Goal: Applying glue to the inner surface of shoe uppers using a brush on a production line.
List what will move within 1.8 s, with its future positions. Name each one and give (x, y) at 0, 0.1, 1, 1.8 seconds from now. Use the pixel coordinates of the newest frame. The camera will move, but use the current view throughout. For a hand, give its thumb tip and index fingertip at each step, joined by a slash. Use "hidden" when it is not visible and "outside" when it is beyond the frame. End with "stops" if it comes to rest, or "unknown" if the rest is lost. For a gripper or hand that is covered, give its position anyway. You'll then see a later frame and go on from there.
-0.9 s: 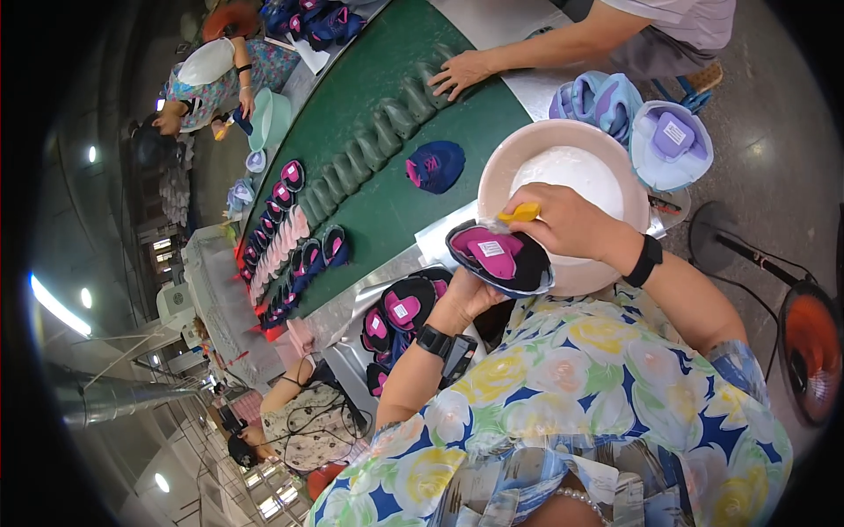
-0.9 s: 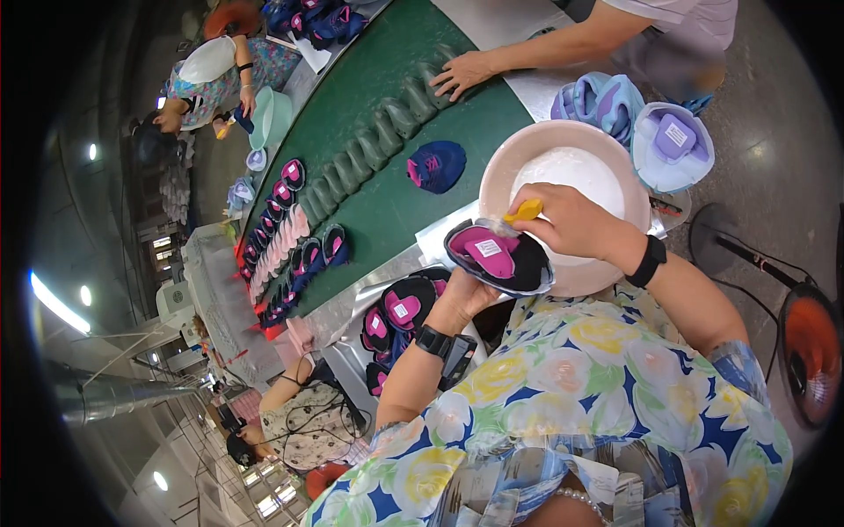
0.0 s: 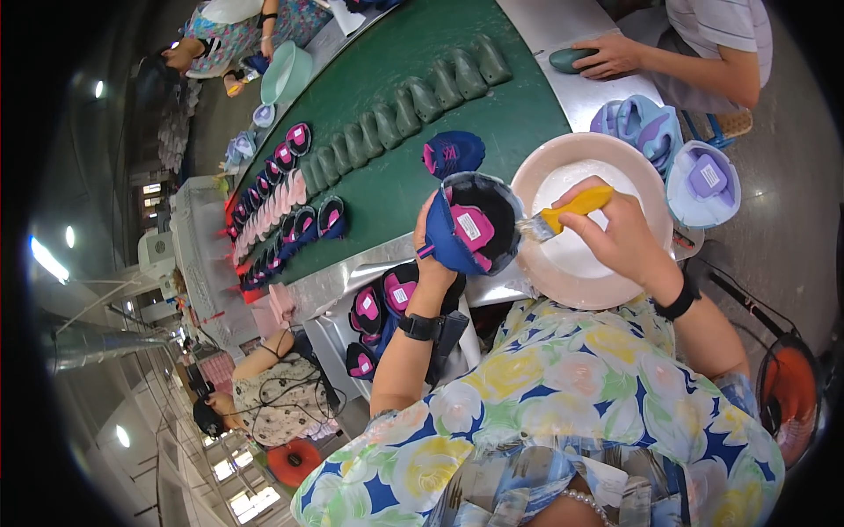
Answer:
navy and pink shoe upper: (471, 224) (462, 215) (344, 213) (344, 213)
navy and pink shoe upper: (454, 153) (454, 153) (454, 153) (436, 197)
yellow-handled glue brush: (566, 213) (542, 229) (601, 220) (583, 235)
left hand: (465, 223)/(446, 190) (462, 220)/(435, 184) (396, 173)/(385, 161) (428, 206)/(428, 193)
right hand: (563, 224)/(564, 211) (547, 233)/(545, 218) (602, 217)/(607, 210) (585, 242)/(587, 233)

